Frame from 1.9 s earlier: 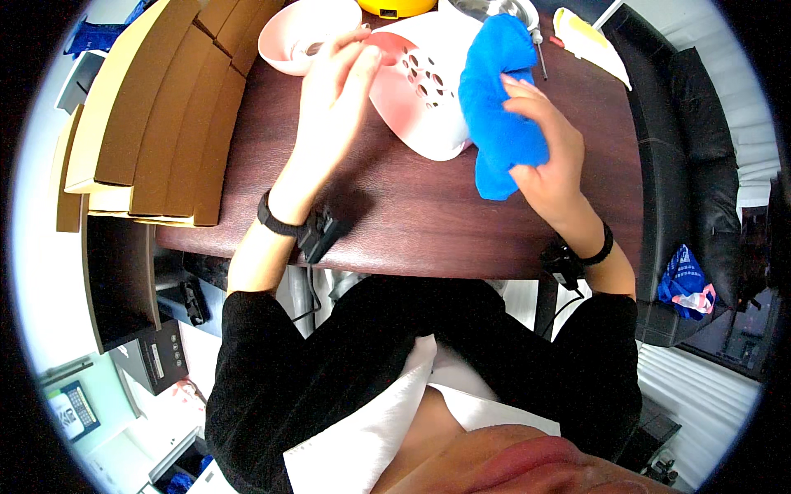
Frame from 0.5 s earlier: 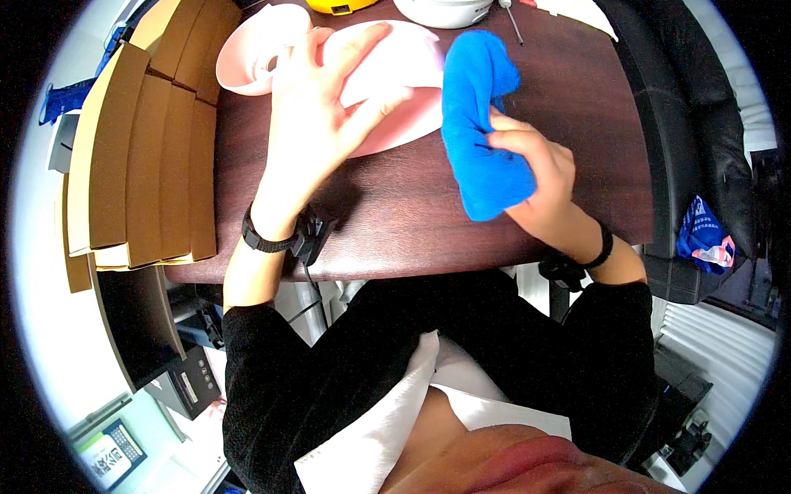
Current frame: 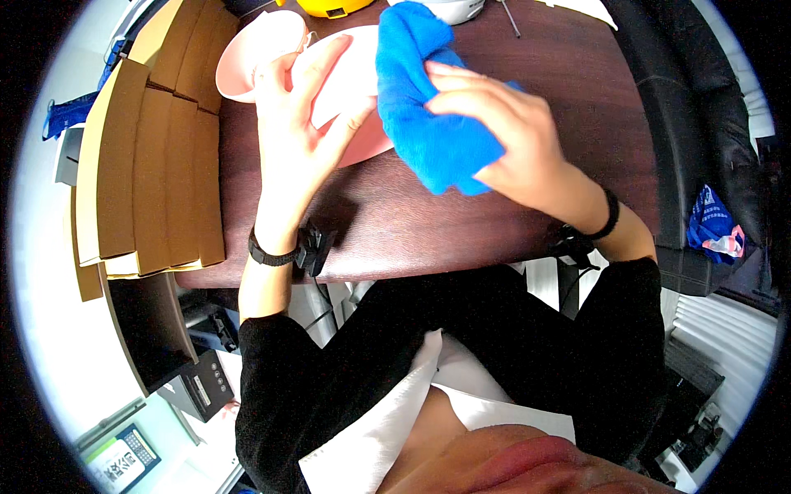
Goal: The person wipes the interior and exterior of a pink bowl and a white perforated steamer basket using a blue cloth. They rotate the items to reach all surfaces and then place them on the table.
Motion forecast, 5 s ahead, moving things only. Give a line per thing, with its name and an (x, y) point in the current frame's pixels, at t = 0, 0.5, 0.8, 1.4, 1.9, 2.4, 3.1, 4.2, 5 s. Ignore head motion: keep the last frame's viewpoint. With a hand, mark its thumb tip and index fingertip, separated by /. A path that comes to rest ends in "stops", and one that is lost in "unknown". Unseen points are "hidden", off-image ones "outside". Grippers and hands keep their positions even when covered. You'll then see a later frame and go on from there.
pale pink perforated steamer basket: (358, 91) (380, 91) (355, 90) (377, 91) (368, 90) (368, 89) (366, 90) (377, 99) (370, 100)
blue cloth: (426, 105) (500, 104) (424, 99) (486, 86) (484, 151) (428, 45) (495, 137) (527, 60) (500, 82)
left hand: (371, 107)/(346, 46) (371, 102)/(344, 44) (372, 107)/(347, 46) (368, 103)/(338, 44) (369, 104)/(346, 44) (367, 108)/(301, 40) (370, 103)/(309, 41) (374, 130)/(329, 42) (361, 140)/(327, 46)
right hand: (459, 147)/(443, 99) (519, 108)/(517, 61) (444, 148)/(434, 101) (489, 109)/(480, 51) (511, 209)/(502, 150) (434, 46)/(411, 1) (527, 170)/(508, 125) (553, 72)/(572, 29) (528, 96)/(521, 49)

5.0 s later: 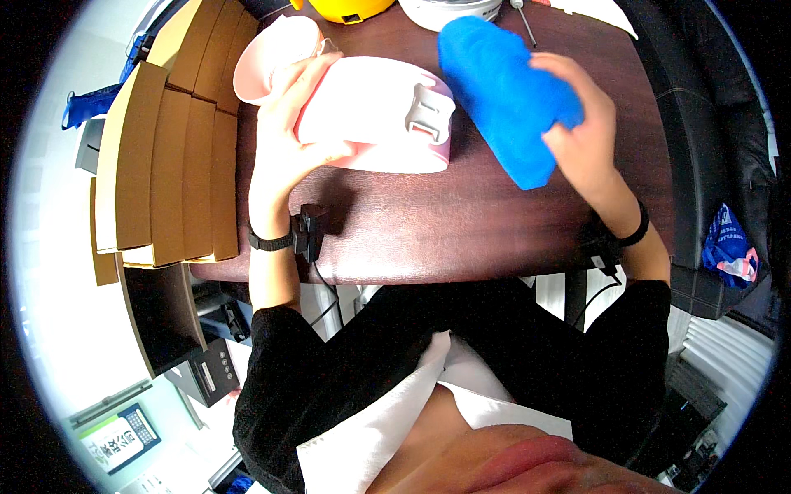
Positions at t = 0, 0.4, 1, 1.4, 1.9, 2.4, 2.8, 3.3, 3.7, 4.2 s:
pale pink perforated steamer basket: (374, 112) (368, 112) (366, 115) (374, 114) (372, 119) (378, 117) (386, 116) (399, 120) (375, 116) (373, 128)
blue cloth: (507, 96) (458, 114) (461, 131) (504, 140) (505, 160) (526, 166) (494, 170) (522, 127) (483, 160) (480, 157)
left hand: (364, 153)/(333, 57) (366, 160)/(336, 58) (366, 160)/(340, 58) (363, 156)/(335, 59) (365, 154)/(335, 60) (377, 150)/(347, 59) (386, 151)/(362, 57) (380, 132)/(385, 48) (372, 167)/(377, 137) (352, 180)/(354, 114)
right hand: (536, 111)/(528, 62) (473, 126)/(448, 87) (474, 136)/(445, 100) (505, 136)/(473, 92) (499, 162)/(469, 118) (522, 157)/(492, 114) (499, 167)/(471, 128) (531, 107)/(518, 58) (486, 143)/(460, 98) (483, 139)/(463, 91)

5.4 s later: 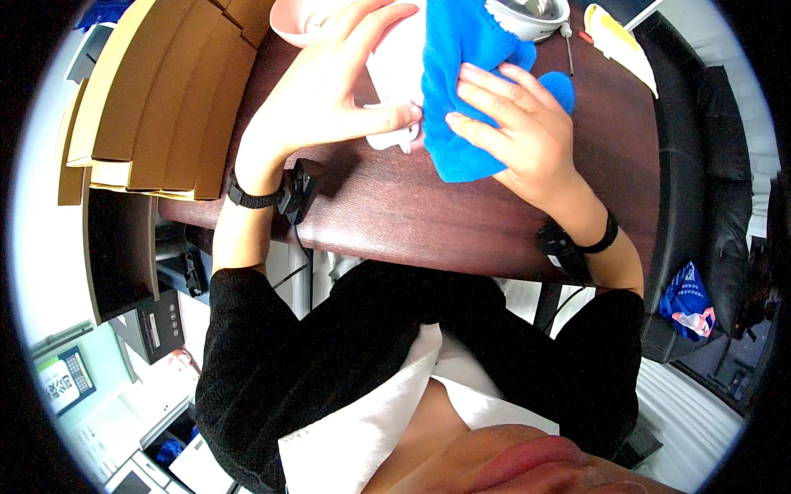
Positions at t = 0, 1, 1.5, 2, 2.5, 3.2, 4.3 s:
pale pink perforated steamer basket: (400, 69) (419, 59) (433, 53) (418, 66) (462, 61) (454, 48) (457, 69)
blue cloth: (470, 86) (473, 82) (517, 129) (500, 127) (565, 95) (490, 7) (459, 19)
left hand: (415, 115)/(422, 6) (406, 36)/outside (402, 18)/outside (415, 168)/(387, 96) (446, 78)/(452, 80) (470, 88)/(468, 89) (471, 79)/(455, 81)
right hand: (475, 137)/(460, 117) (471, 105)/(465, 57) (532, 120)/(536, 74) (504, 105)/(512, 67) (566, 82)/(587, 34) (486, 19)/outside (454, 38)/(443, 6)

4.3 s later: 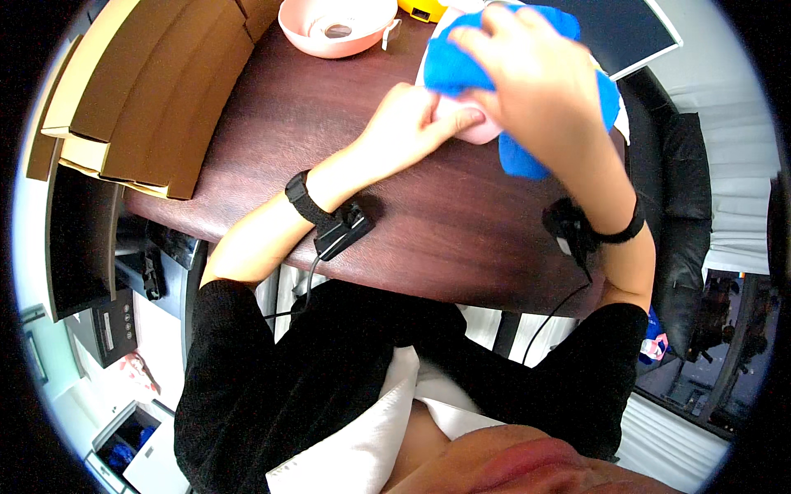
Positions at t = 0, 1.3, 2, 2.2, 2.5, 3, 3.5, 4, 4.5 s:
pale pink perforated steamer basket: (460, 105) (466, 56) (442, 82) (436, 85) (423, 78) (418, 73) (417, 76) (421, 79) (433, 86)
blue cloth: (482, 62) (512, 106) (517, 93) (497, 105) (484, 111) (460, 166) (505, 113) (498, 131) (485, 189)
left hand: (473, 118)/(455, 116) (461, 127)/(464, 111) (439, 98)/(435, 93) (423, 86)/(423, 89) (401, 74)/(412, 84) (368, 46)/(384, 48) (371, 47)/(381, 45) (384, 51)/(394, 49) (417, 60)/(427, 71)
right hand: (472, 79)/(472, 47) (496, 137)/(492, 95) (536, 71)/(537, 44) (514, 72)/(513, 50) (477, 96)/(487, 66) (449, 192)/(447, 165) (506, 76)/(516, 55) (467, 125)/(472, 104) (479, 167)/(471, 139)

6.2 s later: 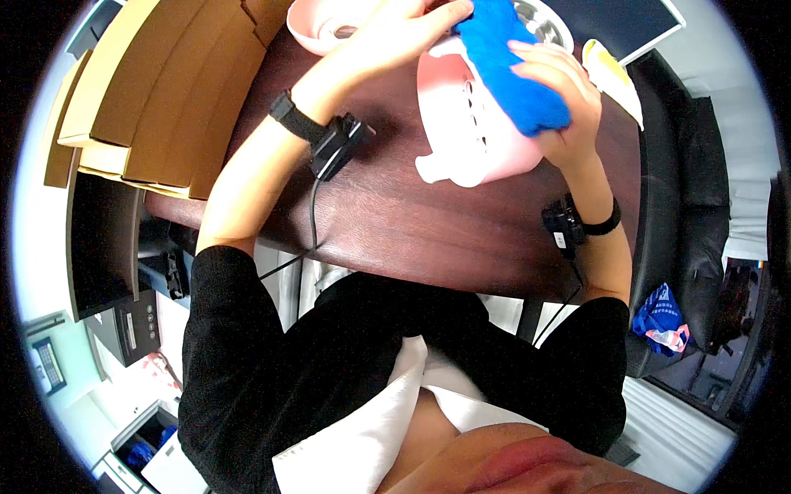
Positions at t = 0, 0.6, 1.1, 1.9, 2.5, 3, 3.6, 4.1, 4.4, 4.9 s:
pale pink perforated steamer basket: (472, 114) (499, 135) (492, 143) (483, 153) (483, 141) (479, 140) (447, 128) (461, 133) (472, 133) (438, 134)
blue cloth: (509, 68) (617, 142) (608, 156) (559, 166) (563, 152) (539, 107) (522, 137) (541, 146) (549, 162) (529, 173)
left hand: (470, 9)/(461, 18) (477, 137)/(494, 56) (462, 168)/(483, 68) (462, 88)/(452, 117) (434, 84)/(433, 105) (449, 92)/(436, 107) (426, 82)/(412, 108) (433, 84)/(421, 106) (423, 81)/(415, 103) (365, 93)/(382, 86)
right hand: (520, 98)/(516, 65) (661, 153)/(667, 140) (649, 158)/(656, 143) (548, 168)/(562, 149) (569, 120)/(559, 101) (533, 78)/(530, 64) (500, 174)/(517, 133) (519, 182)/(523, 158) (533, 174)/(559, 149) (523, 168)/(544, 142)

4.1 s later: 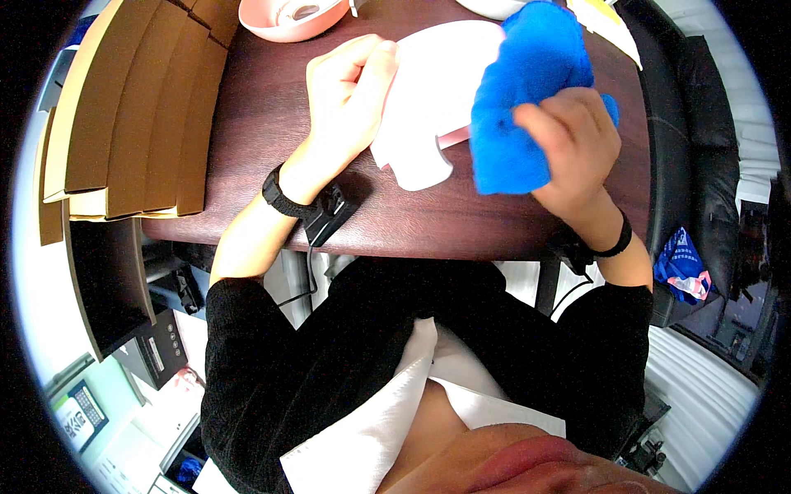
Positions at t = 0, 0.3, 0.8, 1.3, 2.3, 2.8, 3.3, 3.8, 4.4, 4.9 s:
pale pink perforated steamer basket: (436, 94) (449, 91) (414, 99) (395, 122) (455, 76) (439, 117) (413, 77) (377, 68) (274, 88) (279, 90)
blue cloth: (529, 94) (543, 111) (523, 126) (456, 76) (566, 81) (500, 70) (511, 83) (487, 102) (346, 62) (378, 104)
left hand: (393, 47)/(385, 73) (381, 46)/(379, 71) (322, 73)/(340, 60) (404, 142)/(403, 32) (365, 88)/outside (386, 97)/outside (359, 85)/(376, 3) (317, 88)/(310, 3) (250, 65)/(251, 17) (209, 88)/(220, 43)
right hand: (511, 138)/(509, 111) (527, 126)/(552, 95) (516, 121)/(534, 89) (448, 98)/(459, 34) (563, 61)/(561, 7) (488, 89)/(496, 42) (499, 105)/(510, 59) (475, 117)/(484, 75) (331, 96)/(328, 28) (372, 156)/(353, 111)

